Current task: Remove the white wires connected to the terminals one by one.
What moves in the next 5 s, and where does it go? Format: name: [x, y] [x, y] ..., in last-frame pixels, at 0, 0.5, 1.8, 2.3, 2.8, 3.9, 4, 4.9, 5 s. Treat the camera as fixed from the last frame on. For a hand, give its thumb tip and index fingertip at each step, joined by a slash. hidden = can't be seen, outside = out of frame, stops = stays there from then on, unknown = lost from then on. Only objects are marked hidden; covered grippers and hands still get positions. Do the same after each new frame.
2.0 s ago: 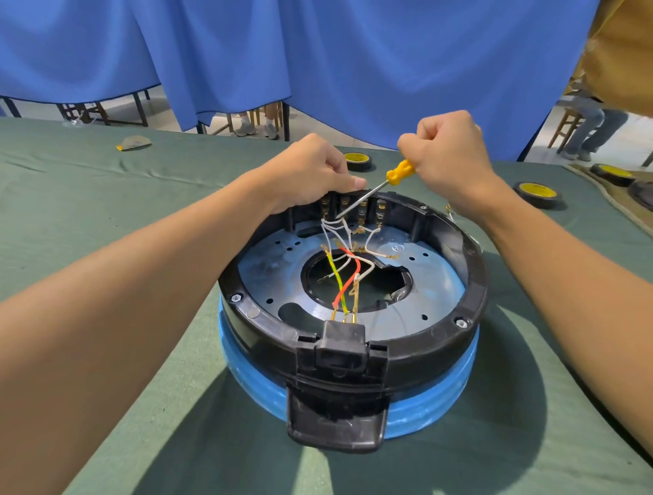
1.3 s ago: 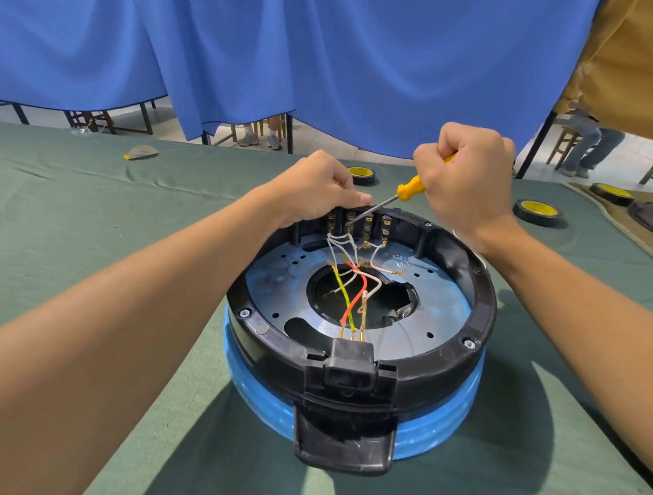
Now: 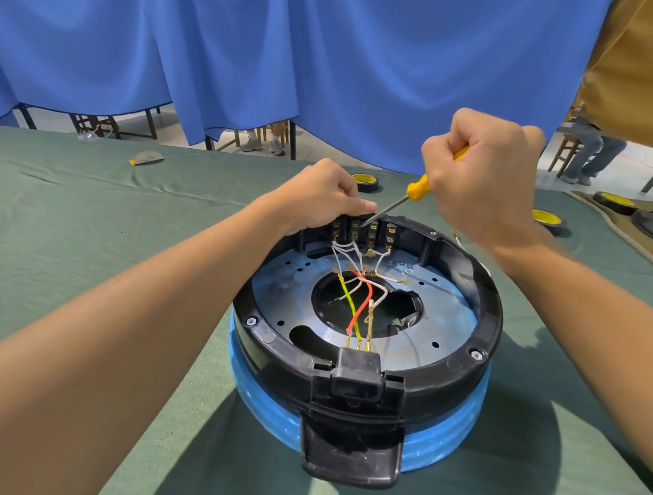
yellow-handled screwdriver: [416, 190] [415, 195] [393, 196] [388, 197] [387, 186] [378, 200] [370, 222] [429, 168] [467, 152]
white wire with brass connectors: [353, 259] [353, 259] [353, 259] [353, 259] [353, 259] [353, 259] [356, 262] [400, 157] [427, 167]
left hand: [378, 205]/[349, 218] [379, 204]/[351, 218] [373, 205]/[353, 221] [354, 207]/[349, 214] stops
right hand: [449, 136]/[461, 164] [443, 144]/[457, 171] [410, 135]/[428, 176] [402, 142]/[418, 177] [394, 147]/[424, 155] [346, 230]/[364, 229] [348, 250]/[368, 246] [423, 157]/[432, 170] [443, 141]/[451, 157]

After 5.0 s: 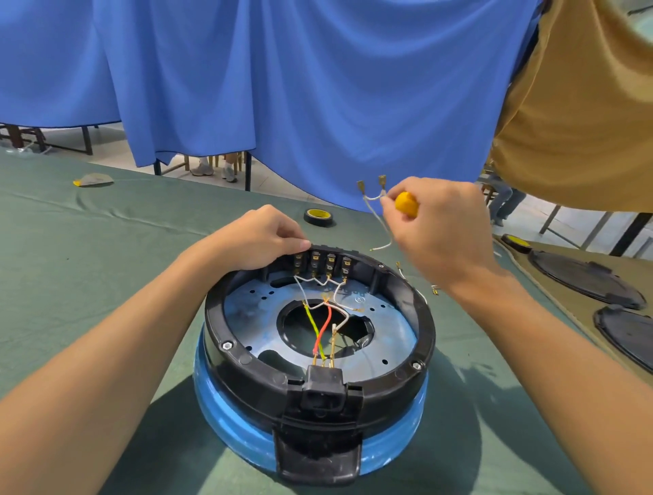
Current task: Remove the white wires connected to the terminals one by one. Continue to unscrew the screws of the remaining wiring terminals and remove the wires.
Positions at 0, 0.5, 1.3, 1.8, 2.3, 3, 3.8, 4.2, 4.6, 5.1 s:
yellow-handled screwdriver: [406, 203] [482, 275] [503, 234] [476, 197] [418, 253] [393, 258] [396, 258] [391, 246] [385, 255] [391, 267]
black and blue electric cooker base: [316, 359] [305, 360] [308, 362] [308, 371] [309, 376] [316, 375] [317, 377] [310, 372] [308, 370] [314, 372]
white wire with brass connectors: [377, 213] [471, 311] [468, 329] stops
left hand: [310, 242]/[312, 251] [318, 245]/[331, 240] [323, 256]/[335, 250] [323, 260]/[328, 253] [342, 257]/[354, 257] [328, 252]/[347, 253] stops
right hand: [388, 193]/[394, 206] [464, 294]/[477, 296] [482, 179]/[466, 206] [467, 164]/[462, 199] [406, 235]/[413, 255] [385, 240]/[387, 260] [392, 241]/[392, 261] [389, 234]/[390, 255] [383, 246]/[389, 258] [388, 248]/[386, 268]

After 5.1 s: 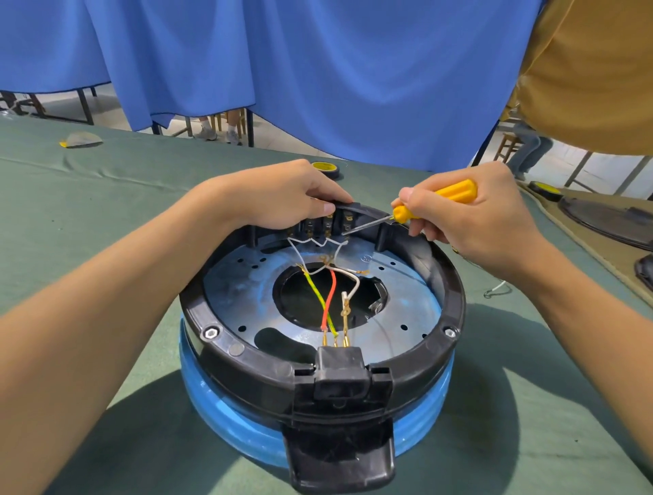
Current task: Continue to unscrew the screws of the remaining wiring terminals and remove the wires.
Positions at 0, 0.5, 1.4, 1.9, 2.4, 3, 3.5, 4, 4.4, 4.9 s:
yellow-handled screwdriver: [404, 213] [408, 213] [408, 198] [414, 200] [411, 202] [404, 216] [397, 215] [389, 205] [383, 196] [375, 174]
left hand: [331, 202]/[352, 199] [330, 203]/[353, 200] [331, 205]/[353, 202] [332, 204]/[354, 201] [330, 202]/[352, 200] [332, 202]/[356, 202] [333, 202]/[356, 202] [330, 195]/[332, 205] stops
right hand: [401, 190]/[399, 214] [406, 191]/[403, 218] [411, 187]/[427, 198] [416, 182]/[413, 208] [412, 186]/[415, 211] [403, 195]/[411, 224] [395, 194]/[396, 222] [389, 181]/[384, 207] [382, 181]/[384, 209] [373, 159]/[387, 172]

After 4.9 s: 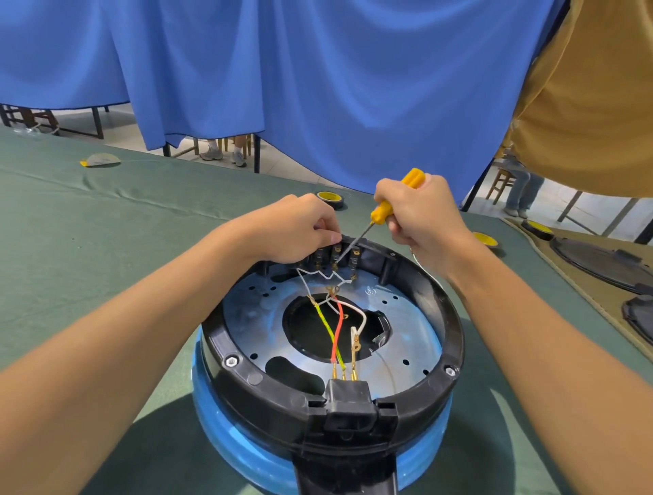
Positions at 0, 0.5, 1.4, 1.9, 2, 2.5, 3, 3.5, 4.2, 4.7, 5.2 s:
yellow-handled screwdriver: [381, 212] [389, 225] [370, 241] [372, 235] [371, 236] [372, 223] [367, 228] [364, 220] [370, 221] [373, 226] [374, 226]
left hand: [339, 232]/[339, 239] [340, 232]/[340, 238] [340, 233]/[340, 237] [343, 232]/[324, 244] [343, 232]/[323, 244] [342, 230]/[327, 237] [339, 230]/[347, 233] stops
right hand: [379, 199]/[392, 212] [388, 210]/[394, 227] [369, 219]/[372, 250] [370, 206]/[369, 238] [368, 209]/[367, 239] [371, 207]/[382, 225] [366, 204]/[372, 232] [362, 198]/[377, 227] [367, 202]/[372, 227] [372, 207]/[379, 231] [373, 206]/[382, 234]

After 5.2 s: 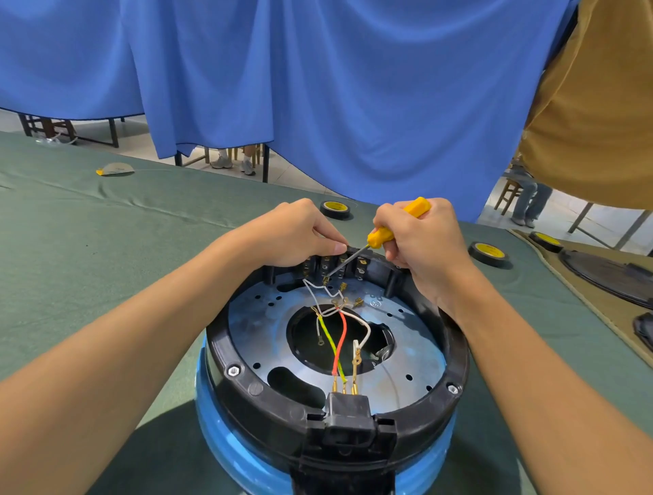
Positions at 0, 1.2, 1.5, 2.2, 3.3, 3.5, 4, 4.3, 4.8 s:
yellow-handled screwdriver: [379, 237] [355, 243] [358, 240] [353, 244] [360, 240] [362, 233] [360, 243] [396, 237] [400, 257]
black and blue electric cooker base: [335, 376] [338, 369] [340, 369] [347, 367] [342, 365] [340, 363] [340, 364] [339, 359] [315, 304]
left hand: [346, 245]/[351, 246] [309, 243]/[313, 247] [310, 243]/[313, 248] [310, 242]/[313, 249] [310, 240]/[314, 246] [310, 241]/[313, 248] [311, 239]/[313, 246] [306, 237]/[310, 242] [250, 228]/[273, 197]
right hand: [377, 217]/[386, 244] [352, 216]/[355, 247] [358, 218]/[360, 249] [352, 220]/[351, 249] [359, 221]/[360, 246] [361, 222]/[370, 232] [354, 225]/[359, 247] [395, 212]/[390, 243] [393, 226]/[381, 250]

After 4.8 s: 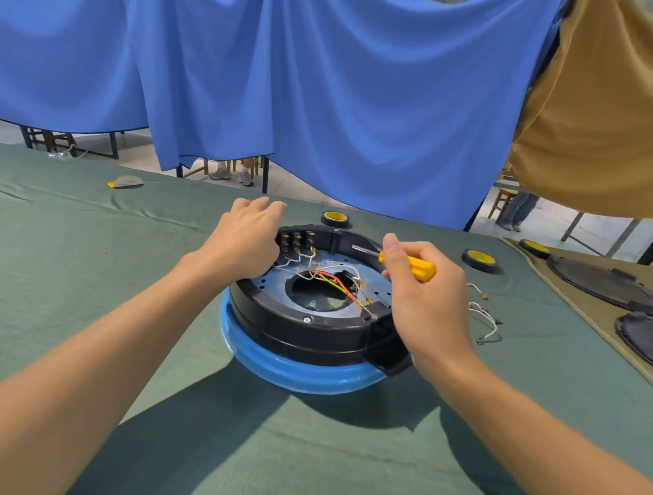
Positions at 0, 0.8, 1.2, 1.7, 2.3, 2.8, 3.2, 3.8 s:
yellow-handled screwdriver: [398, 261] [397, 258] [415, 247] [409, 258] [427, 298] [424, 301] [422, 290] [408, 277]
left hand: [260, 237]/[280, 209] [287, 224]/[286, 231] [261, 223]/[252, 221] [306, 235]/[286, 225] [350, 244]/[328, 220] [361, 284]/[342, 237] [356, 320]/[314, 276] [355, 320]/[317, 274]
right hand: [392, 234]/[381, 255] [412, 238]/[389, 247] [423, 225]/[405, 244] [415, 231]/[396, 247] [426, 299]/[428, 294] [421, 303]/[411, 299] [422, 293]/[415, 299] [409, 273]/[389, 281]

